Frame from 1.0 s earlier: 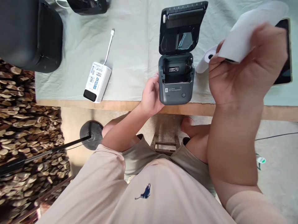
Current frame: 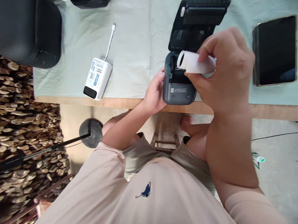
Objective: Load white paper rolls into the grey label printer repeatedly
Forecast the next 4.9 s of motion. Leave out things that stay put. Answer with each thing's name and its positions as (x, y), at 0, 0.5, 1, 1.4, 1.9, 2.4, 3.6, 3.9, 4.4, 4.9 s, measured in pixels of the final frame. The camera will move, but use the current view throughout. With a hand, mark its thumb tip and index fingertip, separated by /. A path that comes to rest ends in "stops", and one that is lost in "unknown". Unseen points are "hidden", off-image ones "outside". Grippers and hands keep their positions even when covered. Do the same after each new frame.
white paper roll with large core: (196, 63) (189, 69) (187, 74) (180, 76) (183, 80) (185, 83) (177, 96) (176, 92) (178, 91) (184, 77)
left hand: (164, 71)/(174, 67) (165, 71)/(175, 66) (164, 71)/(176, 67) (160, 69)/(171, 65) (180, 84)/(177, 73) (184, 92)/(175, 61) (169, 73)/(178, 77) (159, 75)/(164, 79) (160, 71)/(172, 73) (167, 75)/(177, 69)
right hand: (191, 71)/(201, 63) (184, 80)/(196, 71) (194, 76)/(190, 70) (179, 85)/(179, 85) (203, 58)/(203, 57) (208, 55)/(203, 40) (180, 83)/(195, 42) (222, 49)/(219, 42) (188, 83)/(203, 46) (205, 52)/(206, 57)

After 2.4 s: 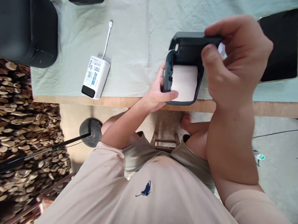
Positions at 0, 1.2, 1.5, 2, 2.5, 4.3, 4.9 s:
white paper roll with small core: (222, 51) (222, 51) (222, 51) (222, 51) (222, 51) (222, 51) (213, 52)
white paper roll with large core: (184, 81) (176, 94) (175, 90) (177, 89) (184, 75) (244, 34) (244, 34)
left hand: (183, 90)/(174, 58) (168, 71)/(176, 75) (157, 73)/(163, 77) (158, 69)/(171, 71) (165, 73)/(176, 66) (170, 72)/(177, 69) (170, 72)/(178, 68)
right hand: (207, 51)/(202, 36) (179, 81)/(193, 38) (222, 44)/(219, 37) (187, 80)/(202, 41) (204, 48)/(205, 54) (232, 54)/(257, 12) (203, 65)/(223, 38)

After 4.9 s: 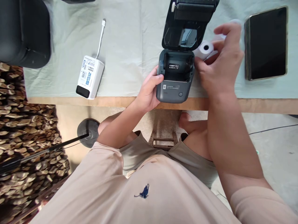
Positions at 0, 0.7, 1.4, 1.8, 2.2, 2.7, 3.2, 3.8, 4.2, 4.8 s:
white paper roll with small core: (203, 51) (236, 27) (237, 27) (205, 48) (183, 63) (183, 64) (174, 69) (174, 79) (178, 82) (169, 93)
left hand: (163, 71)/(171, 67) (162, 71)/(170, 68) (162, 71)/(170, 67) (162, 72)/(169, 67) (168, 73)/(170, 66) (169, 74)/(171, 67) (164, 71)/(169, 69) (173, 82)/(170, 71) (176, 94)/(171, 61) (160, 73)/(170, 65)
right hand: (196, 64)/(214, 37) (247, 25)/(230, 17) (237, 18)/(237, 5) unknown

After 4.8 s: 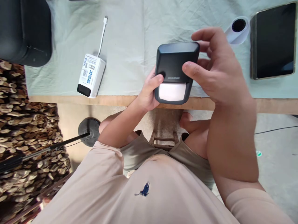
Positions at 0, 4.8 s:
left hand: (163, 71)/(173, 63) (163, 67)/(171, 72)

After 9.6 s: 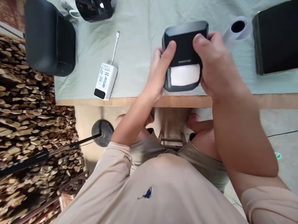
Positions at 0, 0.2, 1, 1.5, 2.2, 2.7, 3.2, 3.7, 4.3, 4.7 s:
grey label printer: (184, 57) (187, 52) (176, 62) (180, 61) (180, 64) (180, 65) (178, 60) stops
white paper roll with small core: (185, 75) (184, 70) (171, 79) (180, 65) (183, 67) (187, 65) (227, 60) (217, 62) (212, 68) (212, 68)
white paper roll with large core: (237, 30) (237, 30) (237, 30) (237, 30) (237, 30) (237, 30) (237, 30) (237, 30) (234, 34) (230, 30)

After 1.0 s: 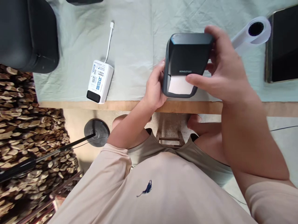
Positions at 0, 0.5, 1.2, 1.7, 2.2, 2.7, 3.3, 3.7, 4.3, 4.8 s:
grey label printer: (186, 65) (193, 65) (189, 67) (191, 69) (188, 63) (187, 62) (187, 61) (188, 62) (188, 63) (189, 67)
white paper roll with small core: (181, 85) (191, 70) (192, 70) (200, 70) (245, 67) (231, 67) (224, 73) (224, 73) (224, 73) hidden
white paper roll with large core: (251, 34) (251, 34) (251, 34) (251, 34) (251, 34) (251, 34) (250, 35) (253, 33) (262, 24) (199, 63)
left hand: (160, 50)/(173, 69) (178, 65)/(184, 62) (181, 66)/(183, 60) (183, 66)/(186, 63) (173, 60)/(178, 64) (174, 60)/(179, 63) (171, 60)/(179, 62) (174, 60)/(180, 61) (177, 60)/(181, 61) (183, 64)/(184, 57)

